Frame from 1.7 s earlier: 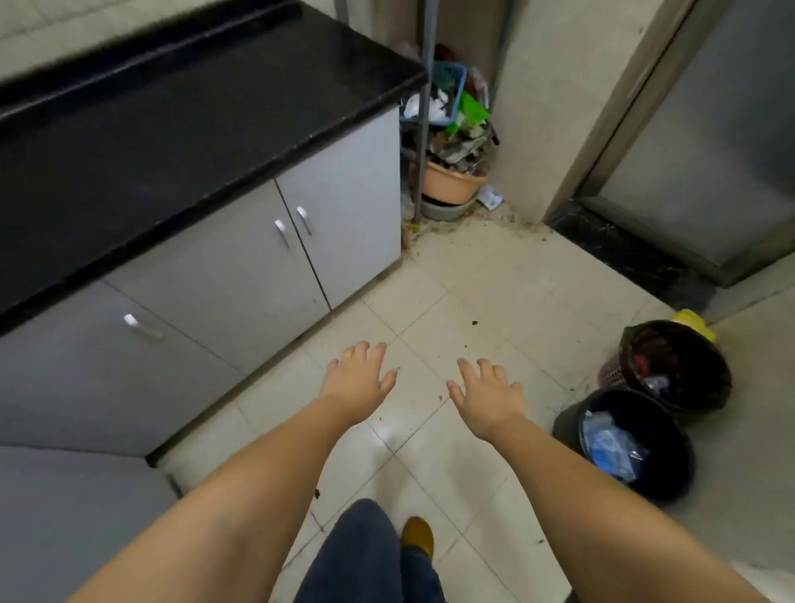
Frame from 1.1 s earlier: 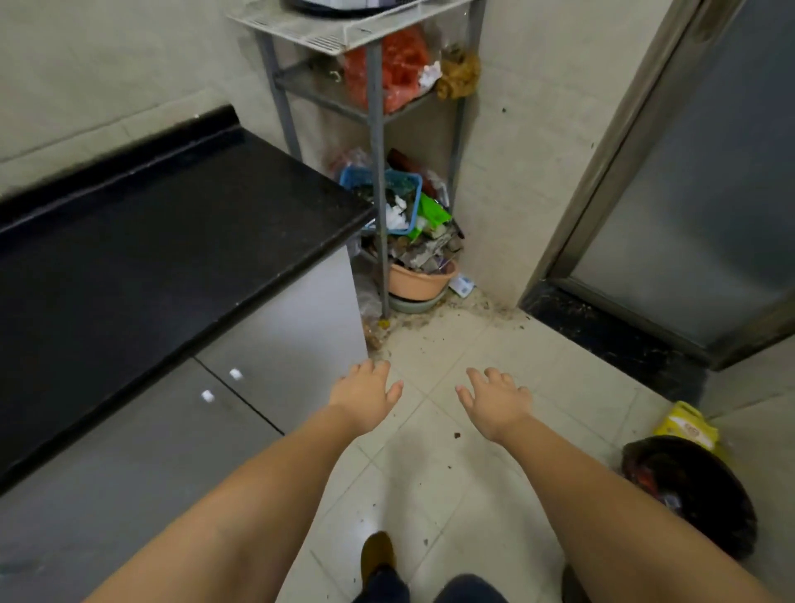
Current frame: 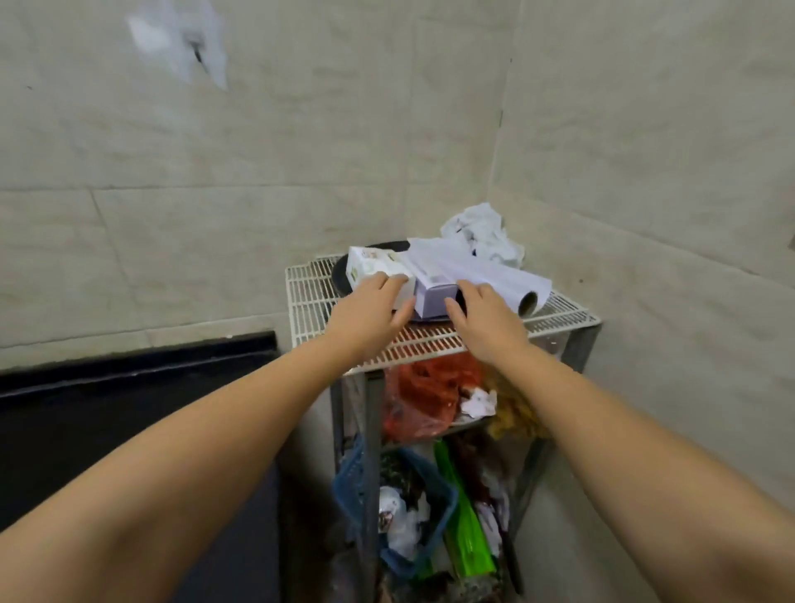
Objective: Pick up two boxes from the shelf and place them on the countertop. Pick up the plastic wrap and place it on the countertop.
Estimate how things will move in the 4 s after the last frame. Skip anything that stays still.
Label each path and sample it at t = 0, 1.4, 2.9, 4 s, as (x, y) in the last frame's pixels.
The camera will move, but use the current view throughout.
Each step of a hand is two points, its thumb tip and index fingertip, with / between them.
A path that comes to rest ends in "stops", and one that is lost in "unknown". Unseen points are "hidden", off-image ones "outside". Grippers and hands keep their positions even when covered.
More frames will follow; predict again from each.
white tissue pack with green and orange print: (376, 269) (315, 246) outside outside
purple and white cardboard box: (430, 285) (371, 220) (86, 463) hidden
thick plastic wrap roll: (491, 281) (491, 281) (491, 281) (457, 291)
white printed paper wrapper: (494, 272) (494, 272) (494, 272) (470, 302)
left hand: (410, 296)/(403, 275) (302, 224)/(300, 246) (117, 326)/(121, 316) (421, 299)/(417, 286)
right hand: (448, 298)/(459, 281) (370, 236)/(377, 208) (207, 324)/(227, 333) (453, 288)/(452, 255)

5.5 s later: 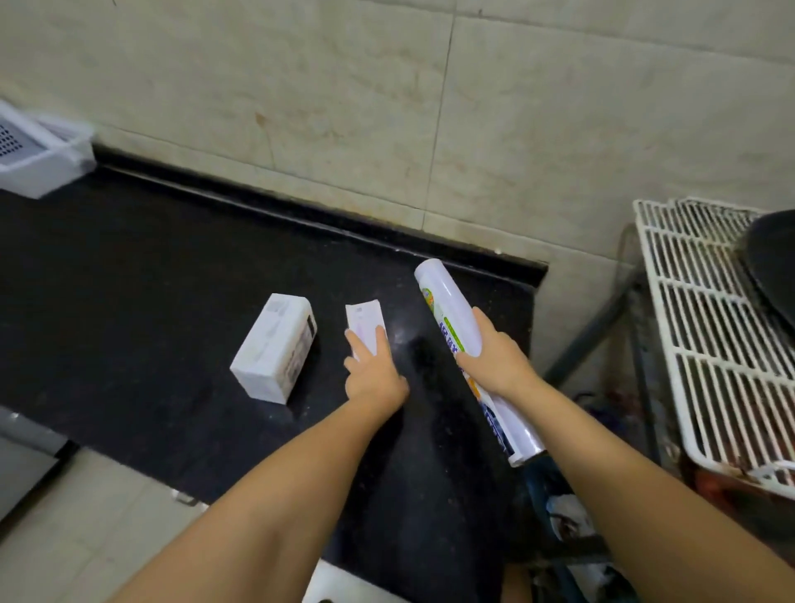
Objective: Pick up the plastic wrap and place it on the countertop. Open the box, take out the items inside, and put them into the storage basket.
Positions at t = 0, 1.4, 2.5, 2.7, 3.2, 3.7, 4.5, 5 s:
purple and white cardboard box: (366, 333) outside outside outside outside outside outside outside
thick plastic wrap roll: (478, 361) (84, 288) (170, 310) (173, 329) stops
white printed paper wrapper: (476, 367) outside outside outside stops
left hand: (398, 376)/(377, 325) outside outside outside outside outside outside outside
right hand: (460, 354)/(472, 308) outside outside/(36, 212) outside outside outside outside outside

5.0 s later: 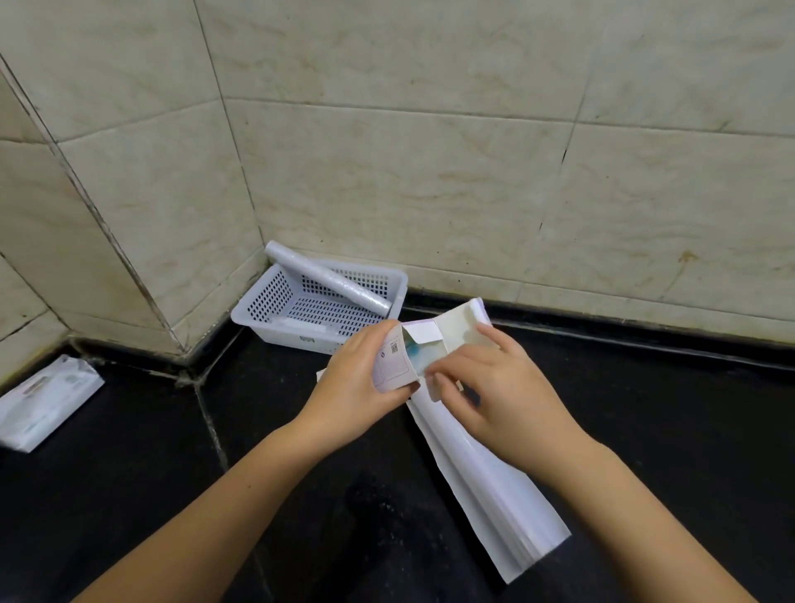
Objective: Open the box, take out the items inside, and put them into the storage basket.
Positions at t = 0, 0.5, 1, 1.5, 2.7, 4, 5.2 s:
purple and white cardboard box: (404, 356) (403, 362) (409, 365) (388, 369) (321, 460) stops
thick plastic wrap roll: (488, 485) (488, 485) (488, 485) (488, 485) (488, 485) (457, 468) (323, 283)
white printed paper wrapper: (499, 495) (499, 495) (499, 495) (499, 495) (499, 495) (477, 484) (444, 457)
bundle of bags with blue zip strip: (417, 352) (422, 360) (441, 347) (454, 369) (314, 288) (312, 316) (312, 316)
left hand: (421, 382)/(411, 325) (430, 389)/(424, 329) (433, 391)/(435, 339) (430, 389)/(414, 357) (307, 364)/(299, 326) (424, 434)/(425, 446) (315, 373)/(318, 336)
right hand: (442, 371)/(435, 385) (437, 361)/(417, 318) (452, 346)/(450, 346) (442, 401)/(422, 347) (338, 285)/(331, 280) (456, 472)/(469, 421) (323, 294)/(322, 266)

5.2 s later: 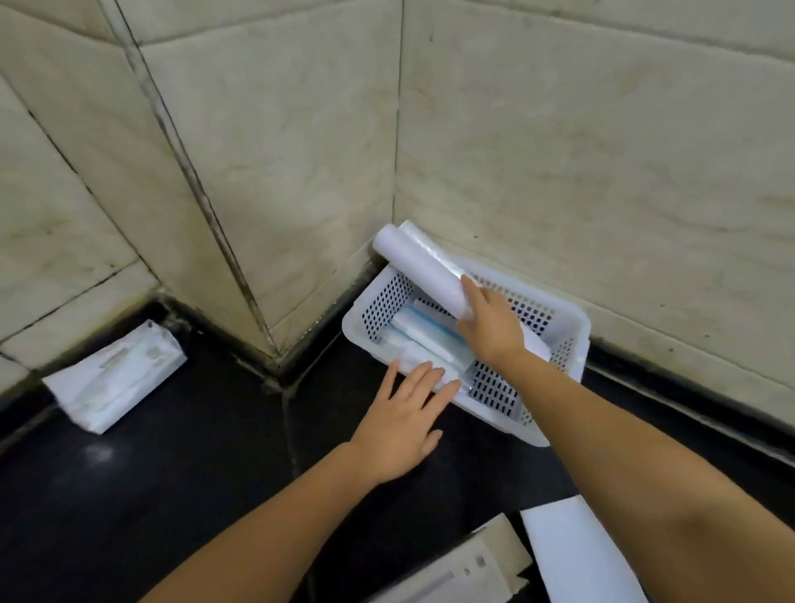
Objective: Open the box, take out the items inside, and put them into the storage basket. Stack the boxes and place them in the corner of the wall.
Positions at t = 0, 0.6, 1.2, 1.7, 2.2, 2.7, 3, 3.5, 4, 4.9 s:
white tissue pack with green and orange print: hidden hidden hidden outside outside outside (535, 551) (207, 436) (196, 396) (169, 356)
opened crumpled white tissue pack: (116, 375) (116, 375) (116, 375) (116, 375) (116, 375) (116, 375) (116, 375) (116, 375) (131, 364) (130, 320)
left hand: (434, 438)/(449, 385) (464, 403)/(461, 368) outside outside outside outside (392, 588)/(383, 567) (91, 457)/(86, 430) (88, 375)/(82, 378) (111, 354)/(91, 340)
right hand: (462, 317)/(468, 276) (533, 320)/(546, 279) outside outside outside outside (523, 529)/(559, 423) (202, 443)/(245, 378) (190, 392)/(238, 360) (181, 359)/(174, 320)

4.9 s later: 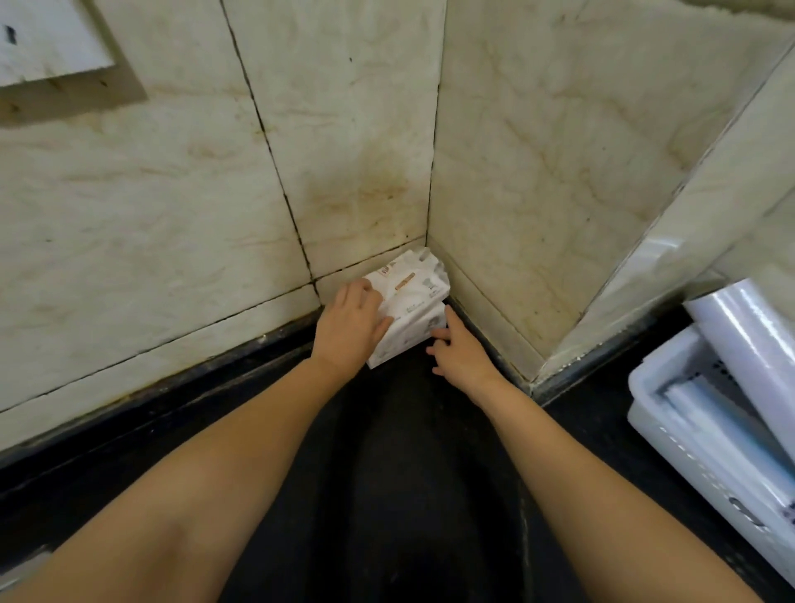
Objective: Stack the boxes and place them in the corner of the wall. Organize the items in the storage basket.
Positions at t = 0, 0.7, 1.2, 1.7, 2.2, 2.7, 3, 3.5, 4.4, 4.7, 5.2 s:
white tissue pack with green and orange print: (416, 333) (396, 335) stops
thick plastic wrap roll: (752, 361) (752, 361) (752, 361) (752, 361) (752, 361) (752, 361) (752, 361) (752, 361) outside outside outside
bundle of bags with blue zip strip: (733, 429) (733, 429) (733, 429) (733, 429) (734, 445) (763, 462) outside (780, 487) outside stops
thin shiny plastic wrap roll: (776, 336) (776, 336) (776, 336) (776, 336) (776, 336) (776, 336) (776, 336) (776, 336) (784, 414) (780, 414) outside
bundle of clear plastic bags: (708, 444) (708, 444) (708, 444) (708, 444) (716, 463) (748, 493) (779, 477) (769, 502) outside stops
left hand: (387, 318)/(373, 298) outside/(676, 598) outside (703, 417)/(697, 424) (701, 414)/(718, 408) (688, 429)/(707, 428) (661, 421)/(663, 418) (710, 453)/(729, 459) (792, 420)/outside (754, 418)/outside outside
right hand: (436, 344)/(436, 303) outside outside (730, 500)/(724, 484) (713, 485)/(718, 483) (791, 523)/(775, 501) outside (753, 479)/(767, 492) outside outside outside

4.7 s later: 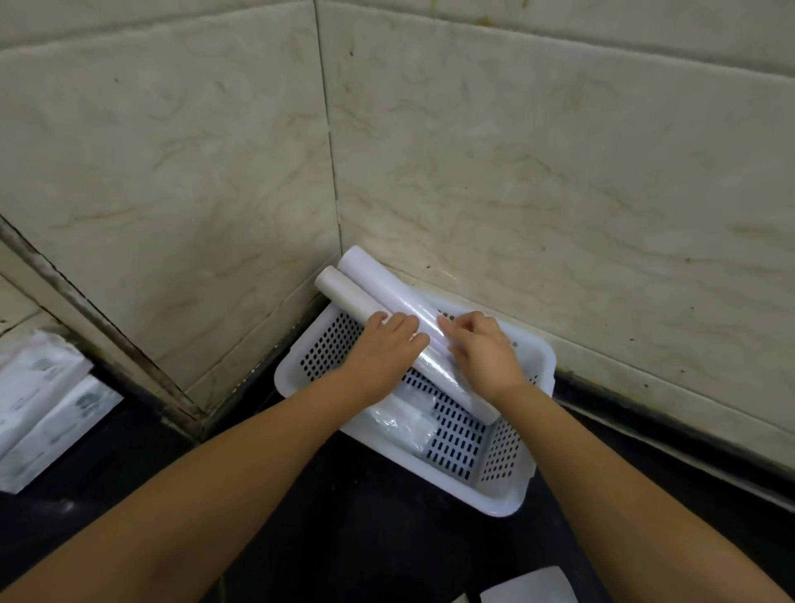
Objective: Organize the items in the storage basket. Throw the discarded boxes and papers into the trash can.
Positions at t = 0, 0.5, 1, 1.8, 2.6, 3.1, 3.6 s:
thick plastic wrap roll: (404, 305) (429, 327) (429, 327) hidden hidden hidden hidden
white printed paper wrapper: (530, 587) (530, 587) outside hidden hidden hidden hidden
left hand: (393, 357)/(416, 342) (453, 486)/(453, 474) outside unknown
right hand: (454, 346)/(441, 330) (580, 473)/(559, 447) outside unknown

